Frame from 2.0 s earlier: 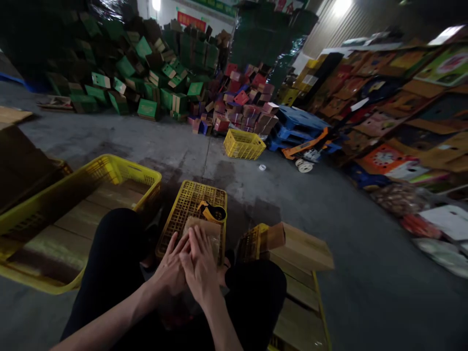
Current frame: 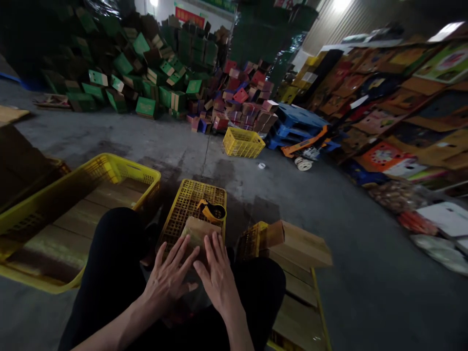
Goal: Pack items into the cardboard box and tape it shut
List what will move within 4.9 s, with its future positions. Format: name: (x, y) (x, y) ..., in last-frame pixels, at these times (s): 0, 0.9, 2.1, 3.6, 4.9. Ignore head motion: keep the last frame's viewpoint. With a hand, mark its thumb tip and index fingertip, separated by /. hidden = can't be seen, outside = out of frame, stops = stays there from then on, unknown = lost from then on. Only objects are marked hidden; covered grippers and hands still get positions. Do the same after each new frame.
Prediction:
taped brown cardboard box: (197, 249) (199, 249) (197, 249) (197, 243) (197, 239)
left hand: (195, 275)/(198, 247) (183, 267)/(200, 246) (182, 266)/(196, 243) (197, 258)/(205, 239) (186, 259)/(191, 238)
right hand: (197, 262)/(207, 236) (192, 276)/(203, 250) (205, 266)/(216, 245) (196, 249)/(204, 231) (181, 240)/(188, 224)

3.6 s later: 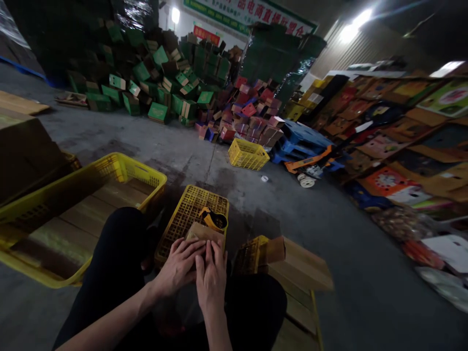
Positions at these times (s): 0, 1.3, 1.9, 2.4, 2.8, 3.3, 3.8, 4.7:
left hand: (199, 267)/(208, 248) (188, 267)/(195, 245) (187, 270)/(196, 253) (185, 270)/(195, 255) (202, 279)/(210, 253) (198, 266)/(201, 237) (193, 257)/(198, 235) unknown
right hand: (199, 257)/(207, 240) (186, 247)/(192, 231) (185, 254)/(191, 232) (205, 283)/(208, 259) (210, 270)/(210, 254) (208, 261)/(211, 244) (216, 265)/(221, 246) (211, 275)/(224, 254)

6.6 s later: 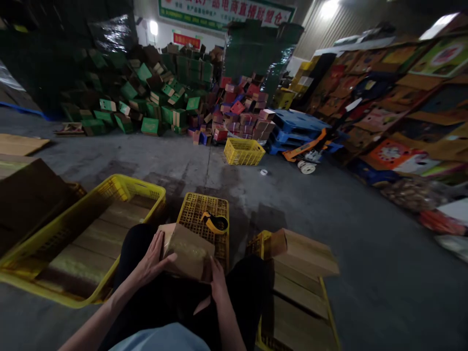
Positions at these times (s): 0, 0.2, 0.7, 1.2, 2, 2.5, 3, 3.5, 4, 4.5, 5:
taped brown cardboard box: (186, 253) (200, 253) stops
left hand: (173, 252)/(163, 229) (179, 250)/(175, 233) (182, 257)/(178, 240) (193, 262)/(199, 247) (181, 254)/(182, 239) (188, 270)/(193, 254) (182, 275)/(189, 263) (180, 259)/(182, 244) (189, 268)/(194, 252) (184, 267)/(189, 252) (189, 267)/(190, 250)
right hand: (214, 253)/(211, 252) (221, 251)/(225, 250) (211, 258)/(225, 254) (194, 256)/(202, 246) (217, 263)/(225, 253) (189, 259)/(198, 248) (175, 255)/(180, 243) (209, 271)/(216, 258) (197, 274)/(207, 260) (196, 273)/(201, 258) (196, 267)/(199, 252)

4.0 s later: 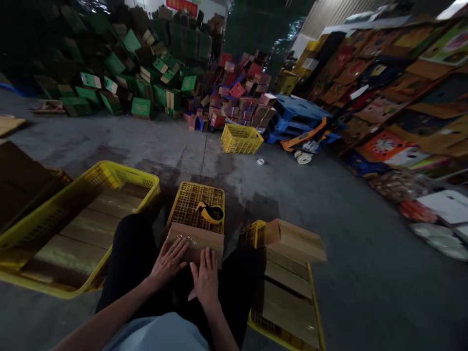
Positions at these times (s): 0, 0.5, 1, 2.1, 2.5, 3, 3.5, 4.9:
left hand: (184, 259)/(190, 243) (179, 257)/(184, 243) (184, 258)/(186, 241) (182, 257)/(186, 241) (186, 257)/(188, 242) (179, 253)/(180, 237) (176, 254)/(180, 238) (191, 269)/(196, 249)
right hand: (192, 264)/(203, 250) (192, 264)/(197, 249) (191, 258)/(194, 243) (189, 268)/(193, 250) (185, 262)/(192, 247) (183, 263)/(190, 246) (176, 249)/(180, 235) (201, 264)/(210, 249)

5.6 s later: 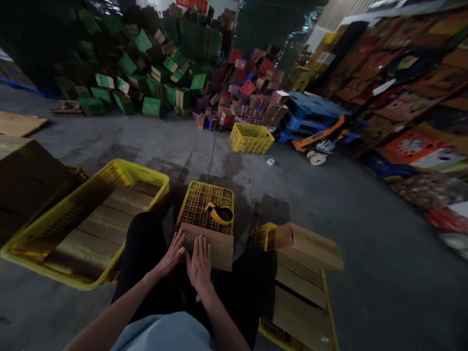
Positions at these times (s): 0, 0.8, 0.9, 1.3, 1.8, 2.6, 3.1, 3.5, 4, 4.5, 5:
left hand: (181, 247)/(183, 232) (187, 250)/(187, 234) (190, 249)/(190, 232) (206, 267)/(208, 241) (211, 268)/(213, 243) (215, 282)/(227, 255) (204, 266)/(206, 243) (188, 247)/(179, 228) (183, 239)/(178, 230) (176, 236)/(178, 230) (197, 260)/(198, 241)
right hand: (186, 253)/(195, 237) (208, 254)/(213, 240) (217, 253)/(223, 241) (223, 253)/(229, 240) (221, 270)/(226, 259) unknown

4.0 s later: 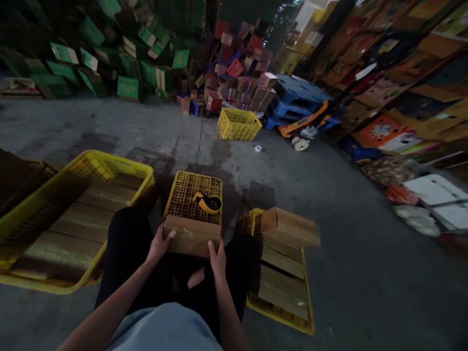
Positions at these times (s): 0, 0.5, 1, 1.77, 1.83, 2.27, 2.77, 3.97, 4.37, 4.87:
left hand: (172, 231)/(166, 222) (165, 229)/(167, 222) (187, 250)/(187, 232) (184, 233)/(170, 215) (183, 233)/(171, 216) (165, 230)/(161, 215) (188, 252)/(197, 239) (175, 243)/(175, 227) (184, 252)/(190, 238) (184, 249)/(185, 233)
right hand: (212, 242)/(219, 236) (217, 243)/(219, 237) (186, 252)/(189, 236) (185, 246)/(191, 230) (183, 247)/(189, 231) (202, 246)/(211, 234) (176, 243)/(179, 230) (205, 250)/(213, 238) (183, 252)/(192, 237) (194, 245)/(204, 233)

